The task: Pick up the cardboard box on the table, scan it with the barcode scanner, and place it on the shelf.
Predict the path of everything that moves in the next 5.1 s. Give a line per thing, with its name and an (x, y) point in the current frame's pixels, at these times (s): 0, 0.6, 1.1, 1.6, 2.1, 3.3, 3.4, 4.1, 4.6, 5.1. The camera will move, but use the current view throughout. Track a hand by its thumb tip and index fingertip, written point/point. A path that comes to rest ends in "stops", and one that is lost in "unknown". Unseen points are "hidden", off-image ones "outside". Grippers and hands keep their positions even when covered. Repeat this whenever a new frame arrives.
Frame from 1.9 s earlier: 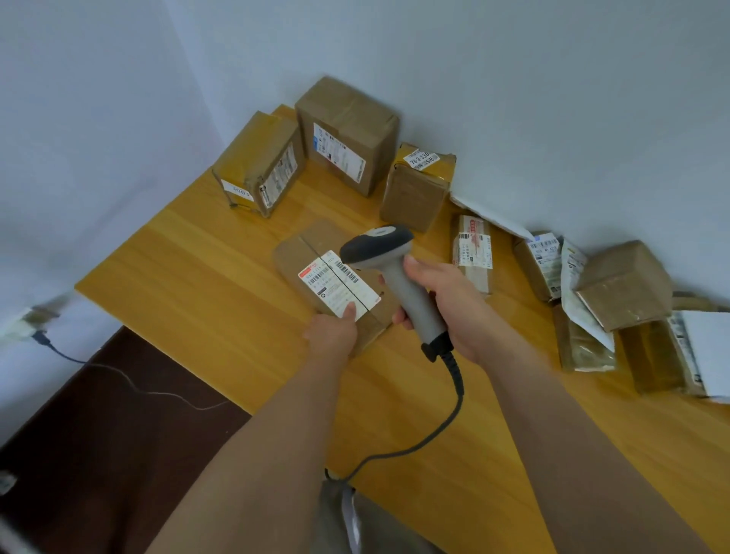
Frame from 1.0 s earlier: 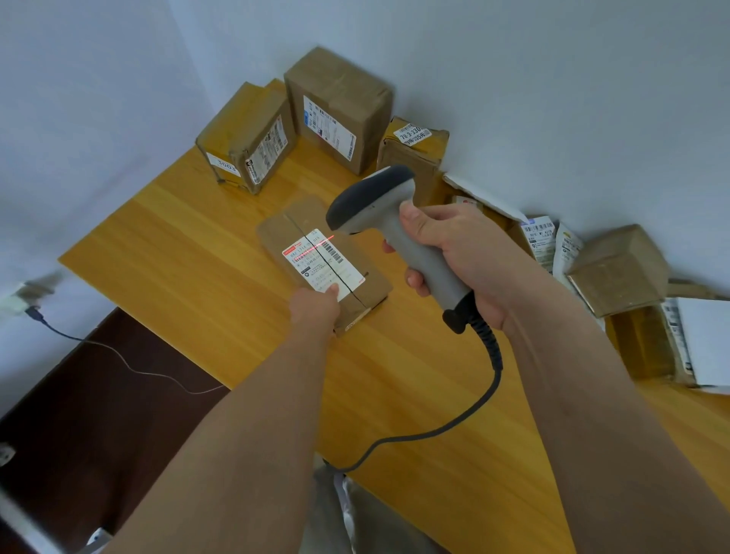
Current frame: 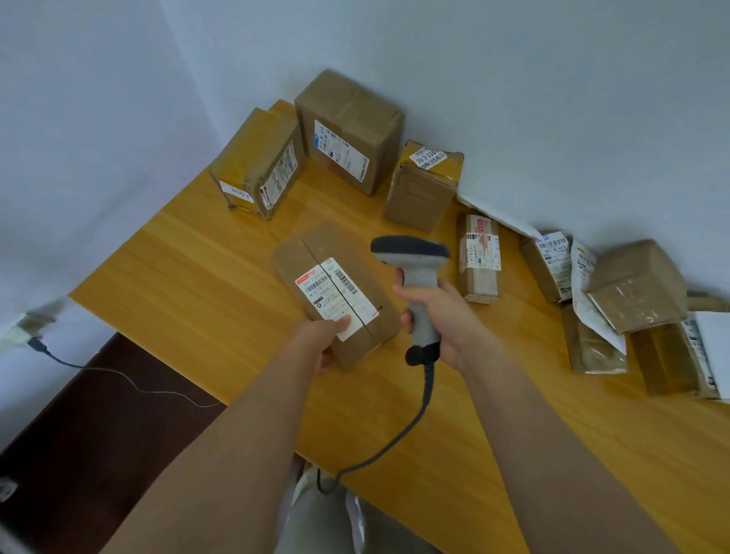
gray barcode scanner: (419, 286) (399, 337) outside hidden hidden hidden hidden hidden hidden hidden
flat cardboard box with red-cornered label: (336, 295) (301, 325) outside hidden hidden hidden hidden hidden hidden hidden
left hand: (353, 322)/(337, 326) (308, 357)/(273, 345) outside unknown
right hand: (390, 287)/(393, 274) (367, 349)/(370, 324) outside unknown

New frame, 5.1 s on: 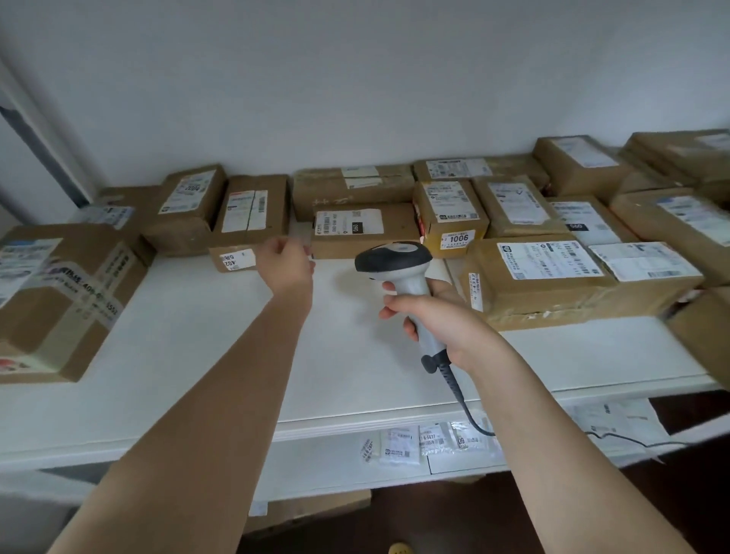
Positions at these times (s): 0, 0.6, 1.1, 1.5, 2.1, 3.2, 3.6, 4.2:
gray barcode scanner: (409, 289) outside hidden hidden outside outside outside outside
left hand: (295, 249)/(301, 243) outside outside outside outside outside outside outside
right hand: (386, 298)/(384, 288) outside outside outside outside outside outside outside

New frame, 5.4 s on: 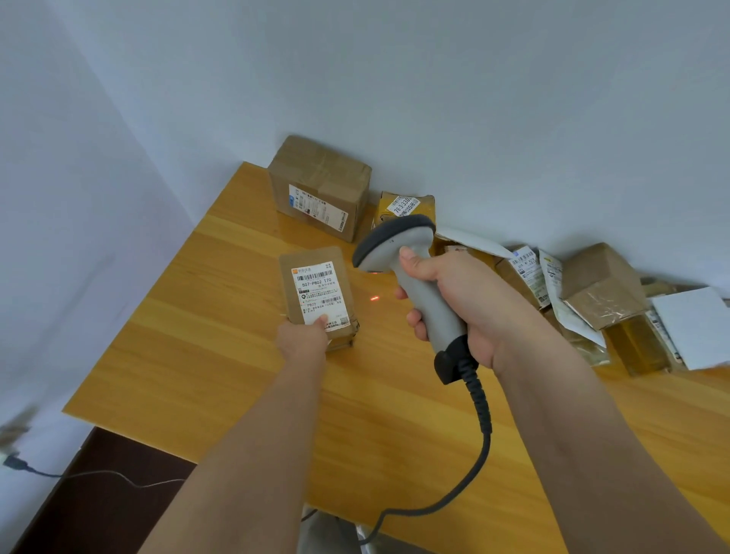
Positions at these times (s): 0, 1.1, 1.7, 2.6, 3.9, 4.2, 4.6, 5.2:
gray barcode scanner: (415, 280) (399, 342) hidden hidden hidden hidden hidden hidden
cardboard box with yellow tape: (318, 297) (256, 347) hidden hidden hidden hidden hidden hidden
left hand: (326, 317)/(307, 321) (274, 375)/(253, 370) unknown
right hand: (391, 249)/(393, 277) (361, 356)/(372, 331) unknown

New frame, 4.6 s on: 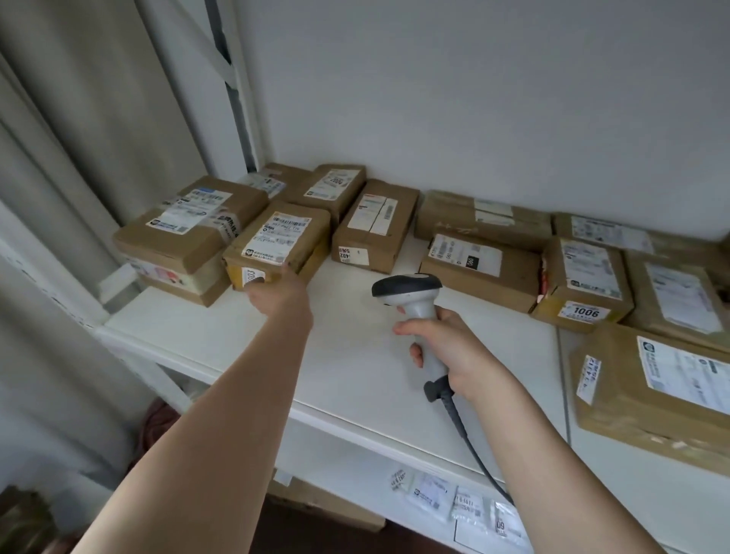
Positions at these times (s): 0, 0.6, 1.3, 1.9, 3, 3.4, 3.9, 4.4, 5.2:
gray barcode scanner: (420, 320) (459, 346) hidden hidden hidden hidden hidden hidden hidden
left hand: (284, 263)/(259, 278) (327, 305)/(338, 286) outside unknown
right hand: (396, 326)/(398, 317) (432, 351)/(436, 340) unknown

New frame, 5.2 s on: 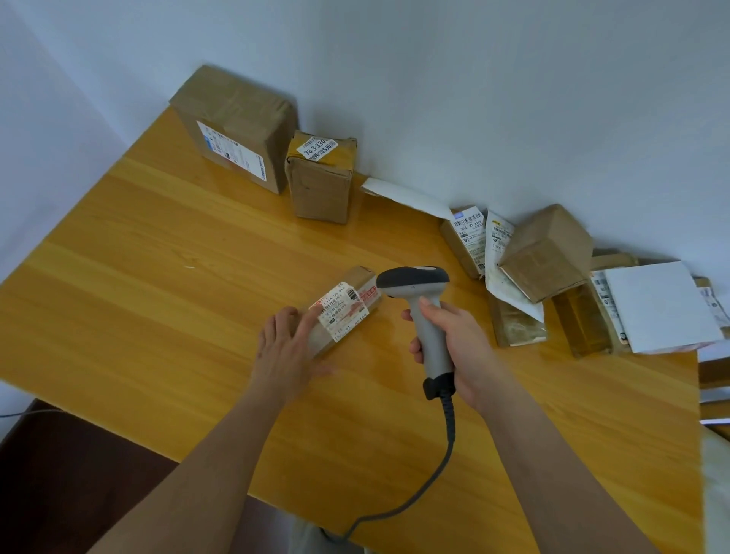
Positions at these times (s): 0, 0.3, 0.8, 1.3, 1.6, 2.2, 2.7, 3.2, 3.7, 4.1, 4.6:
gray barcode scanner: (424, 315) (426, 314) (417, 322) (437, 313) (449, 317) (455, 323) (460, 323) (454, 362) outside hidden hidden
small narrow cardboard box: (342, 310) (348, 313) (339, 302) (341, 298) (344, 297) (342, 297) (343, 299) (326, 329) outside hidden hidden
left hand: (335, 367)/(315, 307) (325, 343)/(315, 305) (314, 330)/(305, 300) (314, 318)/(304, 291) (316, 317)/(305, 290) (314, 319)/(304, 293) (312, 322)/(305, 292) (296, 350)/(280, 332) outside unknown
right hand: (415, 298)/(404, 303) (416, 298)/(405, 303) (407, 307)/(393, 320) (426, 295)/(413, 306) (438, 299)/(420, 311) (444, 301)/(426, 317) (449, 300)/(432, 316) (433, 339)/(412, 351) outside unknown

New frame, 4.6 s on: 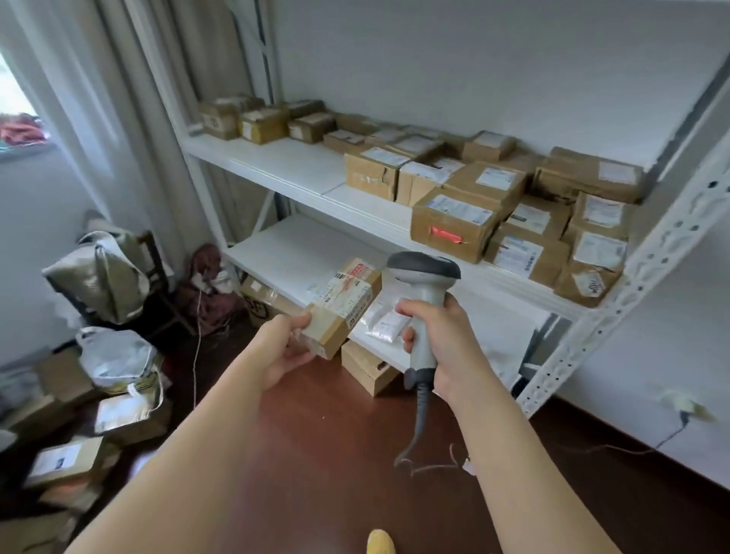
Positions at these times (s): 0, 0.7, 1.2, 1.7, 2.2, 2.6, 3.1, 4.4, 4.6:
gray barcode scanner: (424, 306) (277, 171) (294, 152) (302, 144) (274, 143) (262, 143) (267, 144) (292, 143) (293, 143)
small narrow cardboard box: (341, 306) (244, 186) (277, 168) (289, 153) (244, 143) (228, 142) (234, 135) (269, 127) (268, 127)
left hand: (313, 319)/(317, 324) (225, 186)/(228, 196) (261, 155)/(267, 161) (271, 150)/(276, 155) (233, 143)/(232, 153) (210, 138)/(212, 157) (226, 135)/(227, 149) (267, 137)/(264, 138) (266, 139)/(264, 140)
right hand: (398, 302)/(408, 291) (261, 174)/(263, 168) (283, 153)/(287, 150) (289, 141)/(296, 143) (262, 142)/(267, 141) (250, 144)/(254, 143) (256, 144)/(260, 144) (282, 142)/(286, 141) (282, 143)/(287, 141)

